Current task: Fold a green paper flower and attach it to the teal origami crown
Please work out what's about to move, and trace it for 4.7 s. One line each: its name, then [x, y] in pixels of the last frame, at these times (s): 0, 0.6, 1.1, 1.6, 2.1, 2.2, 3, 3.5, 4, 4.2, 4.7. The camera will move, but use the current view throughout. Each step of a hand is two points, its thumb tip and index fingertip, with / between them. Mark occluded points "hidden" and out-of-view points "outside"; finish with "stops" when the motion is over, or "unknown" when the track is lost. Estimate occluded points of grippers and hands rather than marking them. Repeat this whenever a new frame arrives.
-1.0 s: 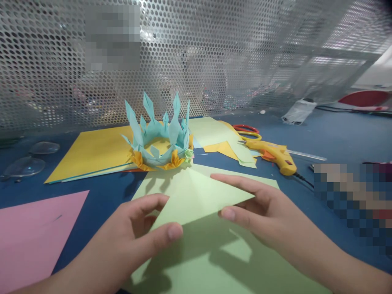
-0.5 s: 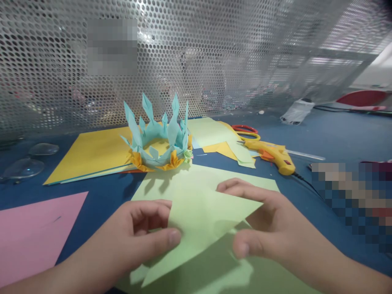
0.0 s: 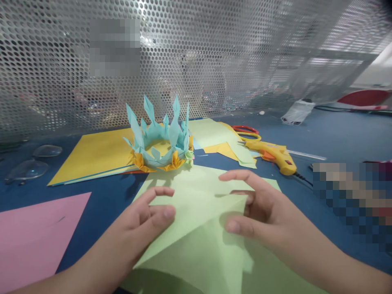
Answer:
small light green origami paper: [196, 222] [195, 219] [195, 222] [197, 230] [199, 247] [201, 251] [200, 253] [206, 212] [199, 210] stops
left hand: [175, 198]/[175, 197] [178, 225]/[183, 221] [181, 228]/[188, 225] [183, 229]/[193, 233] [191, 245]/[200, 257] [192, 249]/[200, 262] [185, 249]/[196, 249] [199, 209]/[200, 219] [197, 212]/[198, 224] [196, 211]/[195, 226] [198, 215]/[190, 230]
right hand: [218, 223]/[217, 188] [215, 220]/[207, 213] [214, 221]/[207, 220] [210, 225]/[202, 229] [211, 243]/[206, 254] [212, 248]/[208, 259] [215, 248]/[204, 258] [215, 205]/[211, 202] [211, 209]/[204, 213] [206, 212]/[202, 217] [207, 202]/[208, 213]

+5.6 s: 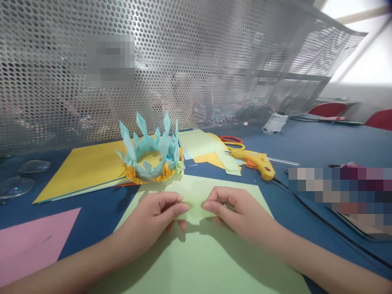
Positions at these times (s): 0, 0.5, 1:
small light green origami paper: [195, 210] [197, 220] [194, 213]
left hand: [189, 205]/[180, 223] [194, 221]/[180, 242] [192, 210]/[176, 225]
right hand: [203, 202]/[211, 216] [202, 214]/[204, 224] [202, 219]/[192, 203]

